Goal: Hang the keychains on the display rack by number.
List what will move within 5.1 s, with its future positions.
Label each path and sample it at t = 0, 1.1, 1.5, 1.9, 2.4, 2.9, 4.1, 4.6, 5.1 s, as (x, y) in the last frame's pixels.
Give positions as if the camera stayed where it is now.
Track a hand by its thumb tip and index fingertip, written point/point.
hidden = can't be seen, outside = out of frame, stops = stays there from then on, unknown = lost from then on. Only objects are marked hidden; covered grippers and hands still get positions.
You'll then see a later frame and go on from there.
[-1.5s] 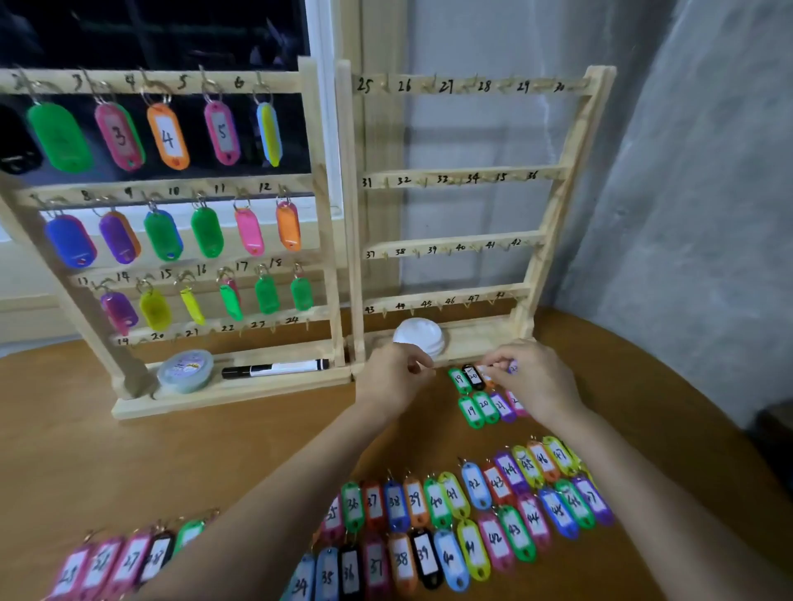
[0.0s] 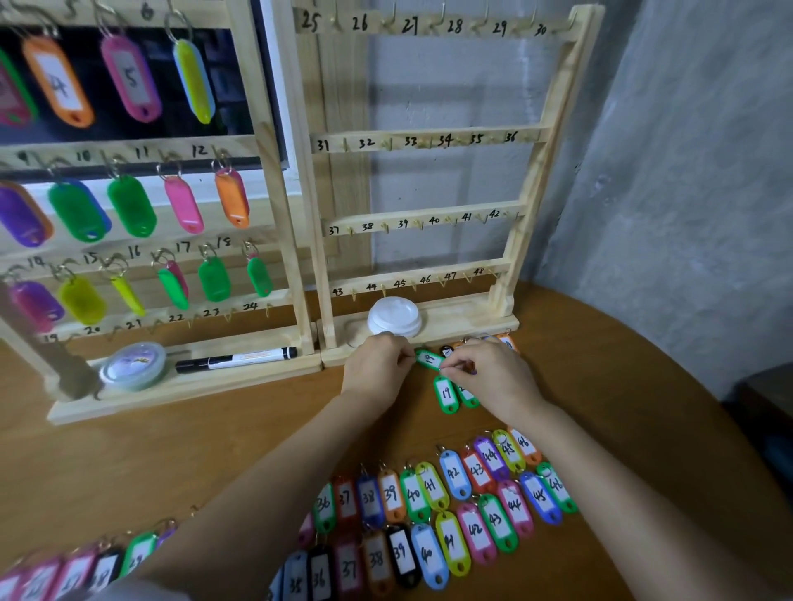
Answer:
green key tag 19: (430, 361) (55, 402) (37, 383) (35, 372) hidden hidden hidden hidden hidden
green key tag 19: (446, 394) (117, 397) (69, 378) (78, 363) (91, 358) stops
black key tag 20: (447, 351) (447, 351) (447, 351) (447, 351) (447, 351) (447, 351) (453, 361) (443, 358) (329, 364)
green key tag 20: (467, 395) (467, 395) (467, 395) (467, 395) (467, 395) (467, 395) (464, 389) (456, 384) (370, 386)
left hand: (407, 353)/(411, 354) (49, 366)/(48, 378) (39, 343)/(35, 352) (52, 341)/(42, 351) (67, 371)/(58, 376) (257, 365)/(255, 366) (440, 356)/(446, 351) (425, 347)/(431, 351) (309, 341)/(315, 352)
right hand: (441, 367)/(439, 366) (93, 370)/(97, 374) (40, 350)/(43, 363) (38, 324)/(51, 330) (72, 362)/(69, 349) (300, 371)/(296, 362) (457, 372)/(457, 367) (461, 354)/(459, 356) (368, 355)/(366, 359)

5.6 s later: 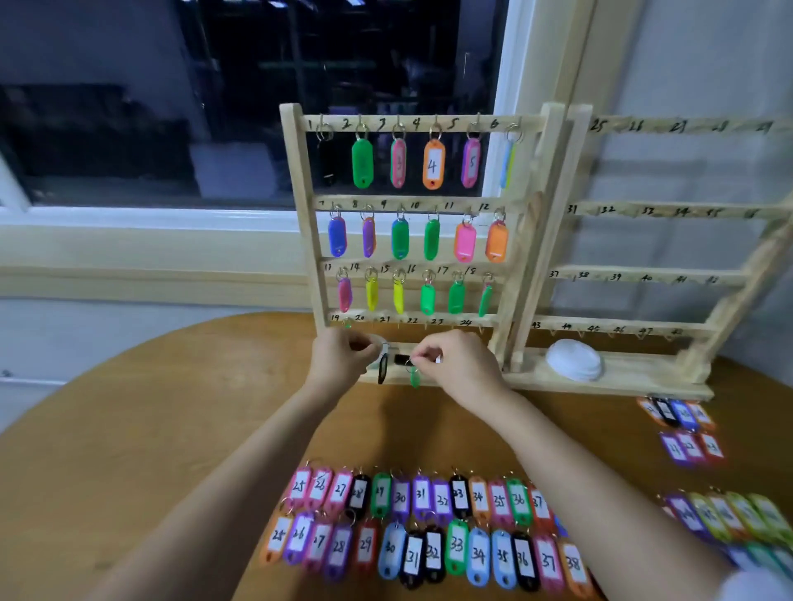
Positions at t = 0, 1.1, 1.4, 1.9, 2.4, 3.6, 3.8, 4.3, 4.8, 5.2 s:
black key tag 20: (383, 367) (373, 341) stops
green key tag 20: (414, 375) (377, 341) stops
orange key tag 21: (650, 411) (650, 411) (650, 411) (650, 411) (650, 411) (620, 411) (586, 402) (436, 374) (397, 342) (396, 339)
purple key tag 21: (674, 447) (674, 447) (674, 447) (674, 447) (674, 447) (653, 422) (604, 412) (459, 377) (402, 349) (400, 341)
left hand: (375, 345)/(378, 354) (360, 331)/(361, 332) (388, 355)/(384, 355) (534, 387)/(533, 389) (630, 400)/(630, 397) (611, 382)/(615, 395) (577, 377)/(578, 389) (430, 347)/(432, 353) (391, 322)/(392, 325) (392, 322)/(392, 324)
right hand: (416, 358)/(411, 362) (379, 320)/(382, 327) (402, 350)/(400, 344) (582, 404)/(579, 398) (682, 427)/(679, 419) (652, 403)/(643, 406) (613, 389)/(608, 387) (463, 358)/(460, 360) (404, 327)/(404, 336) (403, 310)/(401, 319)

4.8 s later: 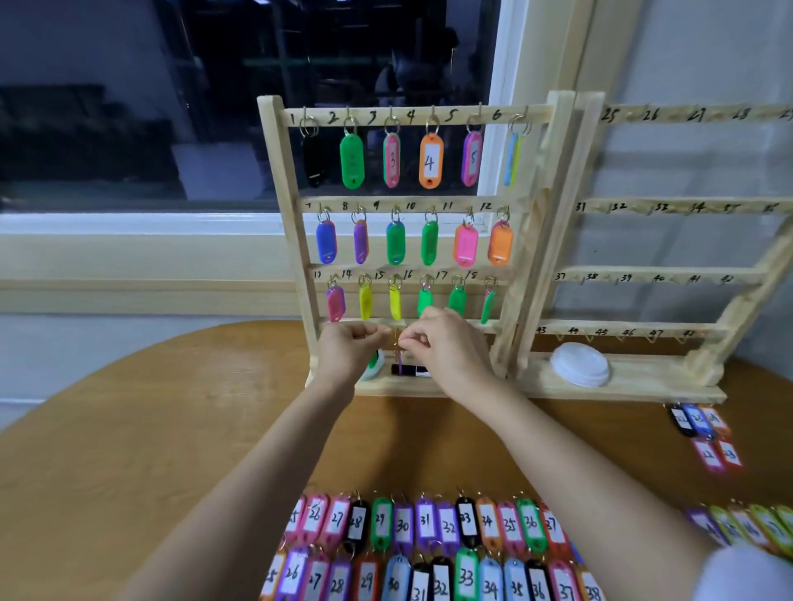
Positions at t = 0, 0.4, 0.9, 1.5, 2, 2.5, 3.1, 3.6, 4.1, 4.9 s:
black key tag 22: (682, 420) (682, 420) (682, 420) (682, 420) (682, 420) (683, 421) (607, 401) (443, 370) (424, 352) hidden
pink key tag 22: (708, 455) (708, 455) (708, 455) (708, 455) (708, 455) (708, 448) (626, 409) (471, 384) (429, 355) (422, 351)
left hand: (387, 332)/(389, 335) (389, 331)/(389, 334) (425, 355)/(422, 356) (615, 395)/(619, 398) (669, 407)/(666, 400) (667, 397)/(666, 400) (581, 375)/(583, 387) (432, 348)/(435, 352) (416, 329)/(416, 335) (470, 371)/(473, 371)
right hand: (402, 338)/(403, 348) (400, 318)/(399, 328) (444, 353)/(438, 344) (681, 417)/(677, 411) (705, 433)/(706, 417) (710, 429)/(705, 429) (633, 388)/(629, 392) (476, 354)/(474, 366) (429, 328)/(434, 341) (503, 375)/(497, 366)

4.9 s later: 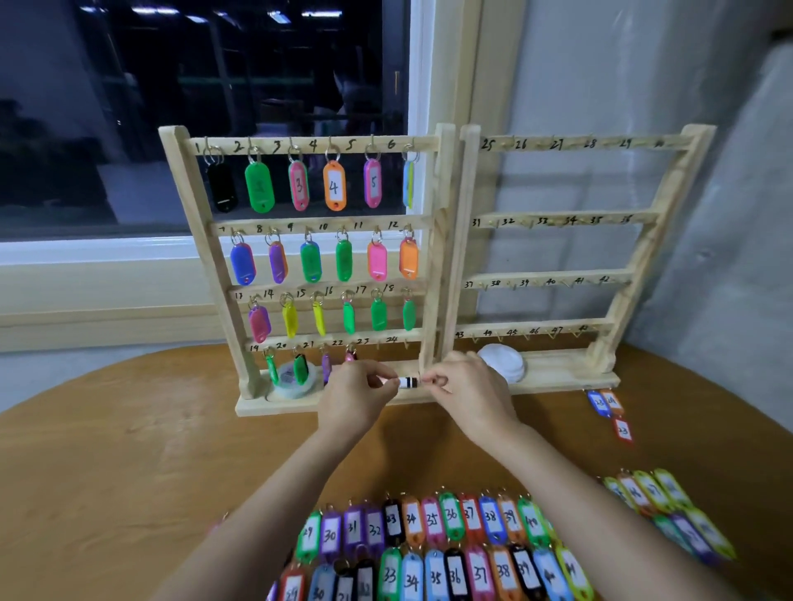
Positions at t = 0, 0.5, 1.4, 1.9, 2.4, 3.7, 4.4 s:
blue key tag 23: (598, 403) (598, 403) (598, 403) (598, 403) (606, 407) (479, 409) (378, 377)
red key tag 23: (622, 429) (622, 429) (622, 429) (622, 429) (622, 440) (512, 413) (387, 389)
left hand: (393, 378)/(396, 378) (530, 397)/(534, 401) (596, 391)/(595, 378) (595, 405)/(592, 396) (600, 392)/(610, 379) (471, 389)/(469, 395) (366, 357)/(369, 361)
right hand: (423, 379)/(418, 371) (587, 416)/(585, 410) (615, 416)/(613, 403) (610, 422)/(610, 420) (601, 419)/(601, 407) (512, 389)/(507, 396) (395, 363)/(390, 367)

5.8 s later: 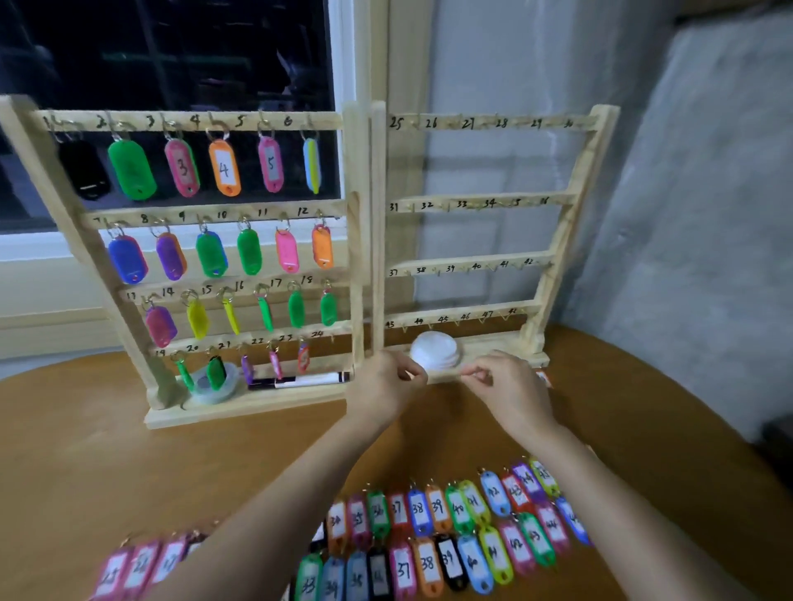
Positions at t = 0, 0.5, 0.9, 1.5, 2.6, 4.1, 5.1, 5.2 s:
orange key tag 24: (544, 379) (544, 379) (537, 382) (529, 392) (327, 389) (335, 361) stops
pink key tag 25: (111, 571) (111, 571) (111, 571) (111, 571) (111, 571) (111, 571) (120, 562) (130, 543)
left hand: (421, 375)/(425, 381) (518, 380)/(522, 383) (520, 373)/(525, 366) (512, 371)/(518, 378) (325, 369)/(325, 376) (78, 586)/(76, 580) (68, 593)/outside (73, 572)/(59, 589)
right hand: (462, 376)/(460, 370) (545, 376)/(548, 366) (533, 375)/(533, 370) (526, 381)/(523, 373) (343, 371)/(339, 375) (173, 550)/(173, 543) (115, 523)/(123, 525) (127, 510)/(130, 517)

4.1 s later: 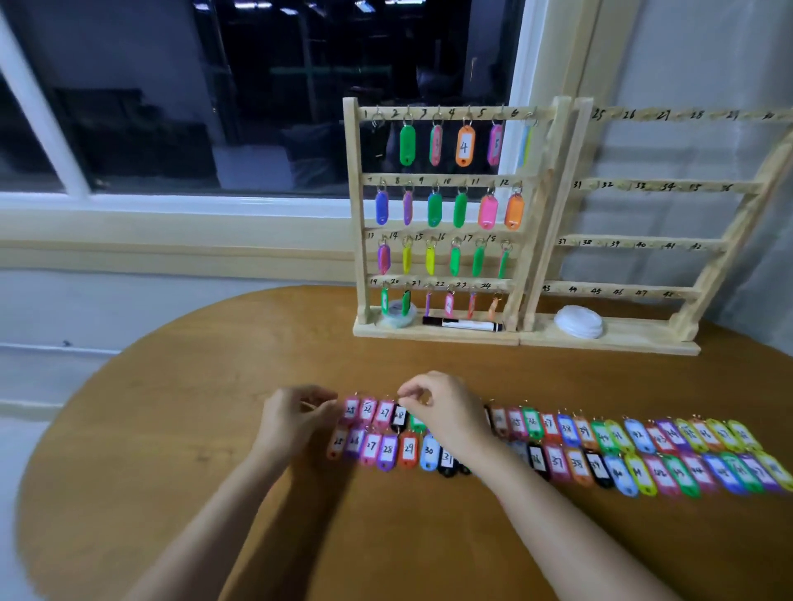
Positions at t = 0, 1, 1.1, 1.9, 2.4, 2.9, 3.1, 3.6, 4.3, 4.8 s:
orange key tag 25: (337, 442) (332, 432) (337, 418) (556, 214) (583, 180) (607, 149) (616, 138) (616, 139) hidden hidden
pink key tag 25: (351, 410) (354, 403) (363, 391) (589, 241) (634, 151) (613, 136) (614, 143) stops
left hand: (338, 405)/(337, 402) (334, 407)/(325, 414) (340, 393)/(332, 402) (542, 196)/(542, 204) (622, 94)/(620, 106) (611, 103)/(610, 114) (605, 114)/(605, 121) (504, 247)/(501, 250) (350, 426)/(349, 417) (358, 428)/(361, 420)
right hand: (401, 395)/(398, 393) (360, 375)/(360, 380) (370, 367)/(369, 373) (597, 211)/(592, 216) (649, 114)/(640, 124) (644, 96)/(632, 108) (653, 110)/(640, 124) (551, 250)/(546, 251) (374, 385)/(370, 380) (370, 391)/(369, 392)

